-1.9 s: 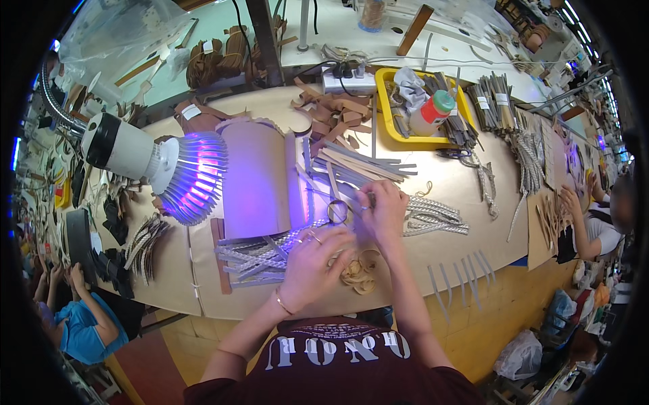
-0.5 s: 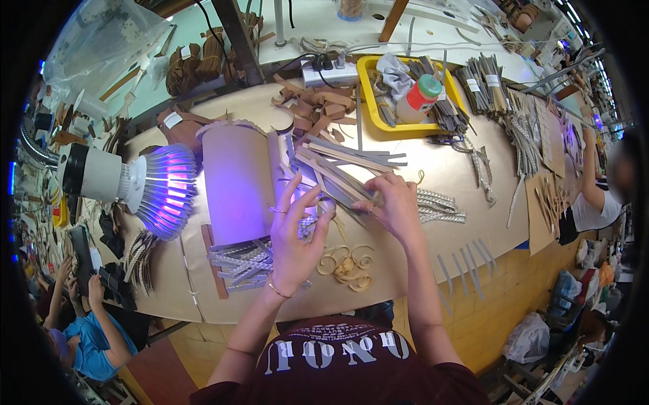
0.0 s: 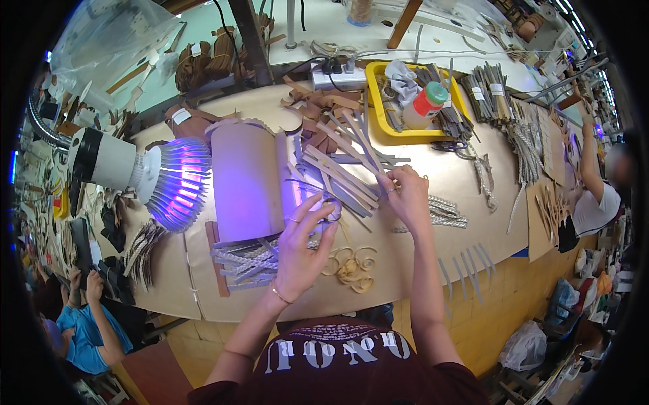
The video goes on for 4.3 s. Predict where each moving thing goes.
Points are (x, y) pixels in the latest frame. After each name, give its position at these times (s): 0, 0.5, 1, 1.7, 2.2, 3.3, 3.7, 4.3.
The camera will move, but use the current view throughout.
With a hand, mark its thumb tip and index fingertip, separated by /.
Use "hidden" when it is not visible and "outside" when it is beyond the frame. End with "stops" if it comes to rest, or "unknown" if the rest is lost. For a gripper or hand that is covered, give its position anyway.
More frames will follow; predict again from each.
gray adhesive strip: hidden hidden hidden hidden (370, 254) (373, 271) (363, 244) (374, 236)
left hand: (333, 228)/(331, 208) (343, 232)/(341, 213) (341, 237)/(341, 219) (375, 258)/(383, 234) (360, 264)/(366, 246) (350, 283)/(367, 274) (359, 278)/(373, 261) (364, 259)/(368, 246)
right hand: (381, 179)/(385, 181) (392, 172)/(400, 165) (389, 179)/(396, 180) (377, 250)/(377, 237) (383, 266)/(375, 264) (385, 280)/(379, 281) (383, 271)/(384, 264) (376, 260)/(382, 251)

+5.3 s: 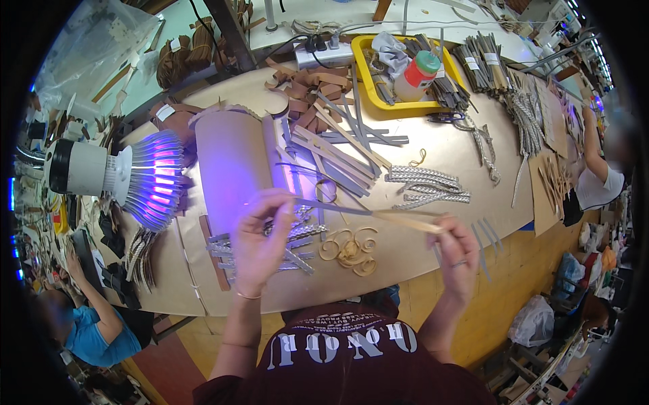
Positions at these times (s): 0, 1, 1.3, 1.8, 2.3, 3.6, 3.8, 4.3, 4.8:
gray adhesive strip: (333, 208) (368, 298) (406, 293) (508, 240) (498, 235) (501, 239) stops
gray strip with tan backing: hidden hidden hidden hidden hidden (353, 102) (376, 87) (373, 120) (389, 137)
left hand: (290, 208)/(292, 198) (298, 233)/(304, 226) (329, 266)/(343, 273) (352, 266)/(363, 258) (359, 271)/(373, 259) (346, 269)/(353, 254) (350, 261)/(356, 247) (346, 259)/(349, 245) (345, 258)/(348, 242)
right hand: (441, 237)/(434, 233) (340, 275)/(360, 267) (369, 275)/(367, 261) (484, 231)/(483, 230) (485, 217)/(490, 227) (356, 122)/(363, 122) (375, 107)/(379, 106) (378, 124)/(391, 113) (356, 145)/(364, 146)

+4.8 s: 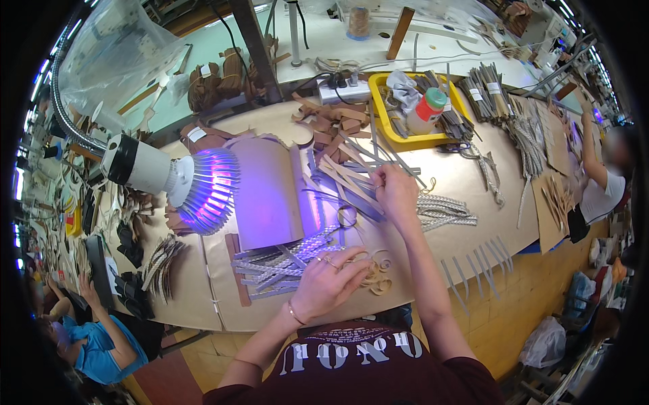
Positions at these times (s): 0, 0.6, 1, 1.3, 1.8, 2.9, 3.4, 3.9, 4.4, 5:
gray adhesive strip: (363, 174) (357, 234) (376, 225) (382, 245) (382, 245) (385, 242) (360, 236) (353, 221) (361, 215) (408, 280)
tan backing paper strip: hidden hidden hidden hidden hidden hidden (379, 255) (471, 263) (376, 275) hidden
left hand: (364, 275)/(367, 260) (350, 228)/(348, 212) (373, 248)/(377, 235) (373, 251)/(381, 237) (371, 248)/(378, 232) (371, 252)/(383, 231) (338, 220)/(350, 219) (275, 198)/(284, 191) (275, 199)/(285, 192) (358, 276)/(364, 273)
right hand: (373, 175)/(380, 176) (372, 246)/(378, 243) (384, 259)/(384, 252) (385, 259)/(382, 255) (382, 255)/(381, 251) (387, 253)/(387, 251) (395, 273)/(395, 267) (530, 297)/(526, 285) (367, 282)/(375, 277) (392, 275)/(399, 255)

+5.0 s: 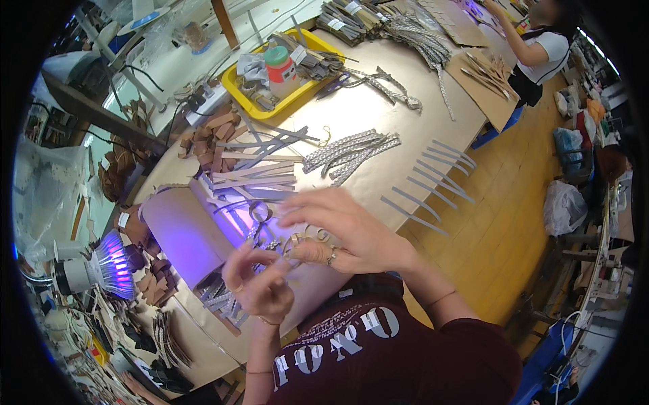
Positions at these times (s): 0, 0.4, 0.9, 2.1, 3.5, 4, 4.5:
gray adhesive strip: (284, 258) (336, 269) (459, 150) (458, 144) stops
gray adhesive strip: hidden hidden hidden (264, 142) (267, 249) (271, 244) (271, 240)
left hand: (279, 267)/(281, 261) (328, 274)/(330, 274) (328, 269)/(325, 257) (319, 275)/(313, 264) (282, 244)/(273, 234) (286, 243)/(277, 233) (285, 245)/(273, 227)
right hand: (292, 254)/(292, 230) (343, 269)/(341, 274) (443, 134)/(452, 144) (295, 152)/(304, 154) (290, 251)/(286, 247) (289, 246)/(291, 244) (293, 245)/(289, 237)

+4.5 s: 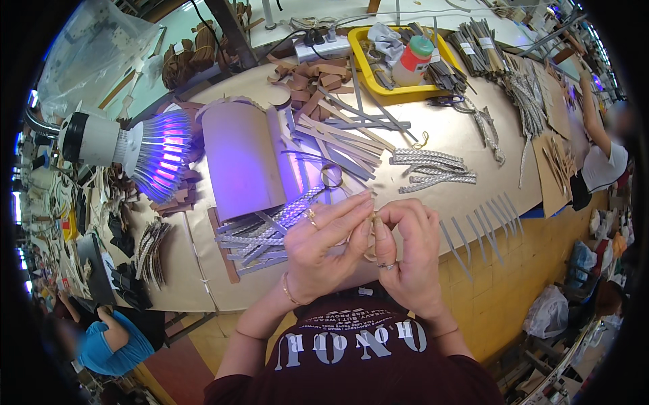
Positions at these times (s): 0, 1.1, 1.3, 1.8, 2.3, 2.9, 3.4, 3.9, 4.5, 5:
gray adhesive strip: (373, 215) (389, 216) (397, 222) (472, 264) (522, 211) (524, 215) (528, 218) stops
gray adhesive strip: hidden hidden hidden hidden hidden hidden hidden hidden (345, 163) (331, 180)
tan backing paper strip: hidden (356, 205) (365, 219) (335, 210) (357, 232) (360, 233) (398, 273) (384, 259) (367, 241) hidden
left hand: (364, 223)/(369, 202) (337, 199)/(350, 202) (347, 209)/(359, 214) (293, 186)/(308, 176) (339, 227)/(342, 231) (358, 248)/(357, 247) (343, 236)/(343, 226) (412, 278)/(426, 267) (365, 259)/(372, 247) (313, 175)/(318, 155)
right hand: (375, 228)/(378, 219) (403, 231)/(413, 188) (385, 239)/(383, 194) (463, 281)/(462, 275) (517, 203)/(519, 197) (505, 194)/(513, 209) (476, 160)/(482, 158) (447, 180)/(450, 176) (364, 176)/(368, 174) (374, 210)/(373, 212)

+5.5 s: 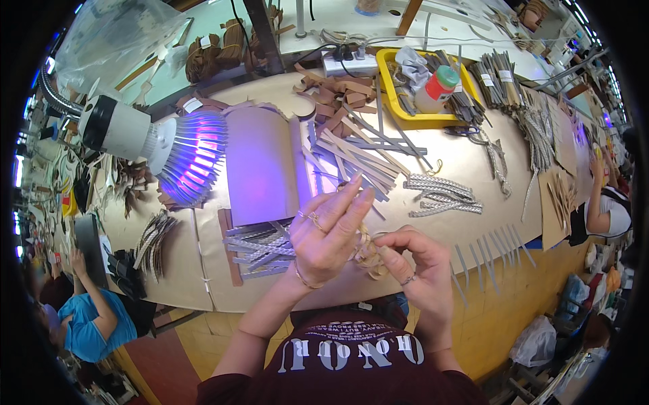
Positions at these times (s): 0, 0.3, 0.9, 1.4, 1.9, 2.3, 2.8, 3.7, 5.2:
gray adhesive strip: (363, 229) (373, 235) (375, 234) (395, 214) (394, 237) (414, 246) (553, 295) (522, 238) (531, 238)
tan backing paper strip: hidden hidden hidden hidden (376, 217) (380, 236) (342, 216) (370, 247) hidden
left hand: (352, 215)/(365, 189) (369, 223)/(380, 197) (365, 220)/(382, 195) (373, 230)/(381, 218) (366, 223)/(365, 212) (369, 231)/(377, 235) (324, 211)/(328, 212) (365, 267)/(366, 262) (336, 247)/(326, 248)
right hand: (381, 250)/(379, 242) (379, 244)/(376, 238) (379, 240)/(377, 236) (387, 230)/(390, 223) (383, 245)/(389, 234) (385, 257)/(386, 238) (554, 287)/(565, 269) (513, 224)/(532, 229) (375, 180)/(377, 168)

